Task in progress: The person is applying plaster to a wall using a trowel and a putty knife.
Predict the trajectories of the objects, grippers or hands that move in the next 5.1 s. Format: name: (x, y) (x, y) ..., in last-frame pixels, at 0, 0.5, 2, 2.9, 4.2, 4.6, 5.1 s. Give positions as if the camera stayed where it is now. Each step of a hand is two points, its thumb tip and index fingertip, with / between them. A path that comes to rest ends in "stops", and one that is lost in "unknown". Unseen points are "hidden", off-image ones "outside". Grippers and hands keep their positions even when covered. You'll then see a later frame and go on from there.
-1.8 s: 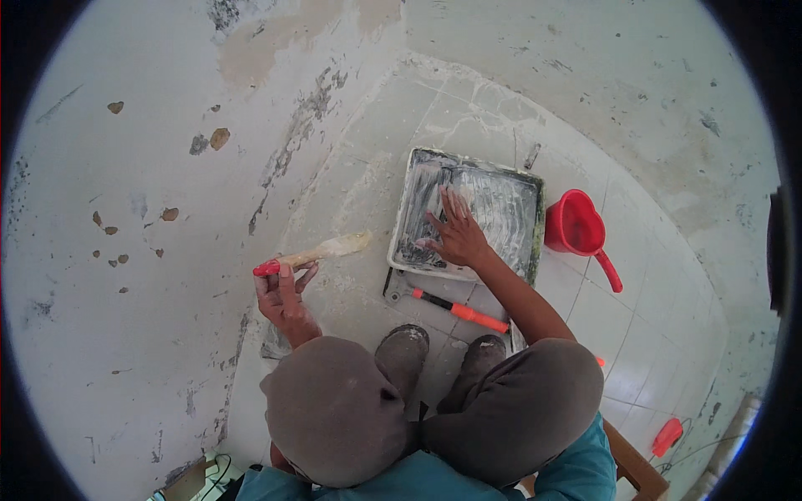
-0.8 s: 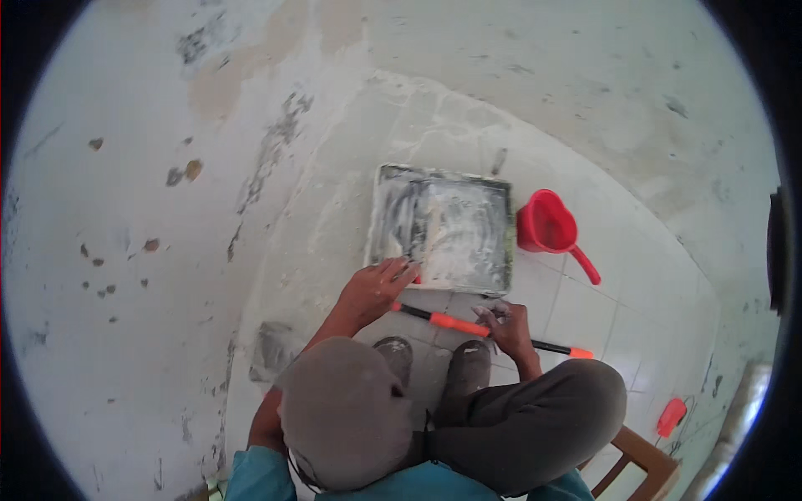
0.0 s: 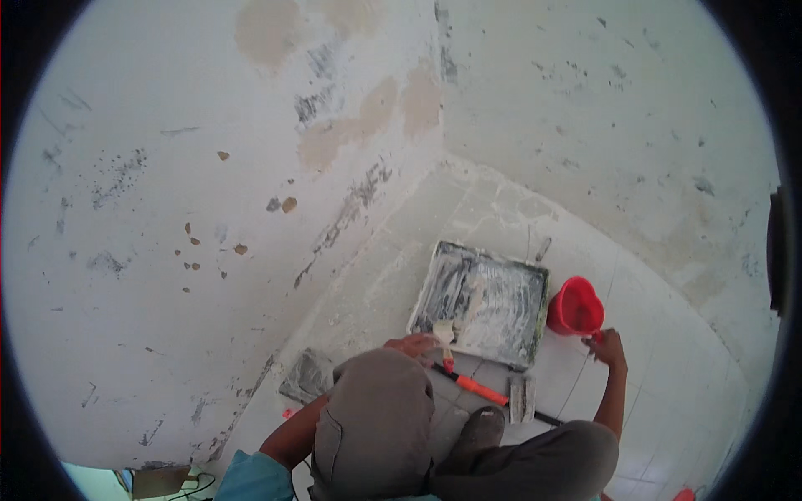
red-handled paintbrush: (445, 343) (445, 343) (430, 334) (430, 333) (430, 326) stops
red plastic water dipper: (576, 309) (586, 306) (469, 282) (487, 284) (580, 325) (563, 294) (489, 278)
left hand: (427, 364)/(437, 341) (351, 339)/(346, 321) (437, 346)/(438, 361) (434, 347)/(435, 362) (431, 336)/(431, 349) stops
right hand: (584, 340)/(594, 338) (584, 339)/(583, 344) (489, 317)/(496, 335) (510, 316)/(501, 330) (590, 347)/(572, 360) (575, 328)/(561, 339) (505, 314)/(501, 329)

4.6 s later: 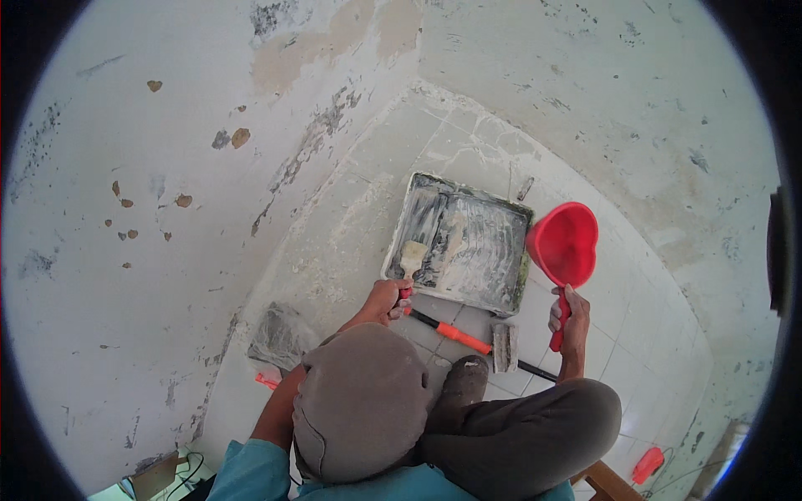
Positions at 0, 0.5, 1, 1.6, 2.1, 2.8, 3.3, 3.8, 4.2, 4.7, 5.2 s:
red-handled paintbrush: (410, 269) (413, 271) (415, 272) (412, 272) (413, 271) (427, 273) (430, 239) (431, 265) (441, 224) (436, 238) (434, 229)
red plastic water dipper: (564, 248) (488, 224) (462, 230) (510, 236) (570, 292) stops
left hand: (412, 280)/(416, 292) (415, 280)/(417, 293) (417, 281)/(420, 293) (413, 282)/(418, 294) (412, 284)/(417, 297) (445, 308)/(443, 312) (397, 280)/(392, 274) stops
right hand: (574, 286)/(557, 295) (505, 265)/(498, 280) (480, 269)/(480, 283) (534, 278)/(519, 289) (575, 313)/(561, 321) (431, 282)/(443, 277) (435, 255)/(437, 255) (440, 262)/(451, 271) (443, 235)/(447, 232) (446, 249)/(448, 244) (447, 235)/(450, 231)

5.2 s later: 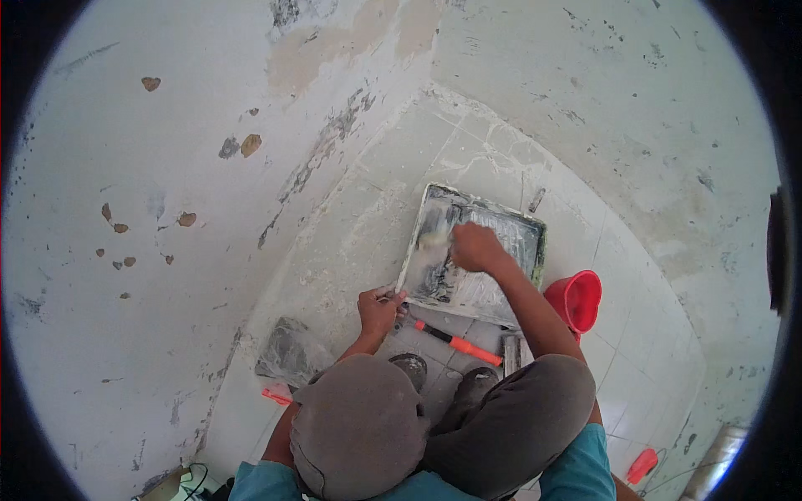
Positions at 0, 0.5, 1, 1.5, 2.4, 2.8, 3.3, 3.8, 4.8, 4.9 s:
red-handled paintbrush: (447, 239) (451, 237) (461, 249) (439, 290) (442, 276) (454, 243) (445, 260) (438, 280) (445, 257) (437, 272)
right hand: (461, 246)/(463, 241) (463, 242)/(464, 237) (471, 260)/(477, 254) (455, 292)/(457, 283) (453, 288)/(454, 286) (463, 255)/(462, 253) (451, 263)/(453, 259) (449, 282)/(452, 275) (452, 272)/(458, 272) (446, 285)/(452, 283)

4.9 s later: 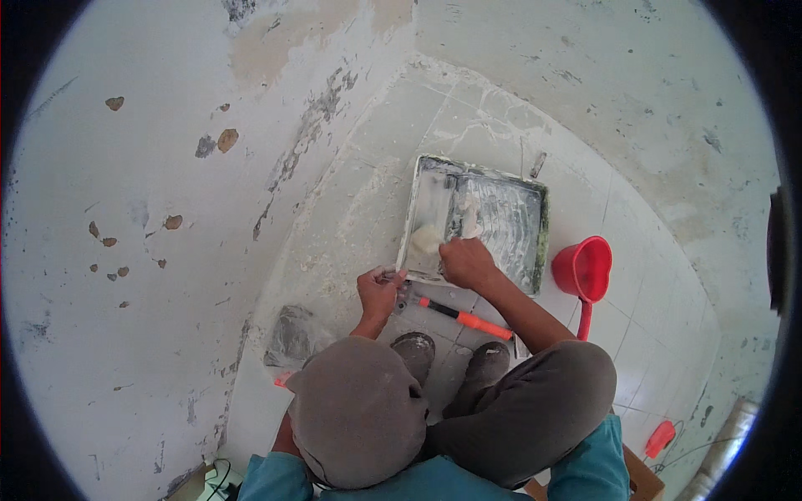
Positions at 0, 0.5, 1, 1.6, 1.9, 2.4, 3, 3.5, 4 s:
red-handled paintbrush: (437, 247) (453, 241) (442, 237) (447, 237) (452, 199) (436, 260) (442, 247) (440, 266) (443, 263)
right hand: (447, 260)/(454, 258) (456, 237)/(468, 230) (453, 255)/(452, 254) (456, 232)/(464, 224) (457, 219)/(459, 217) (446, 265)/(446, 259) (449, 265)/(448, 261) (449, 274)/(451, 271) (449, 280)/(450, 273)

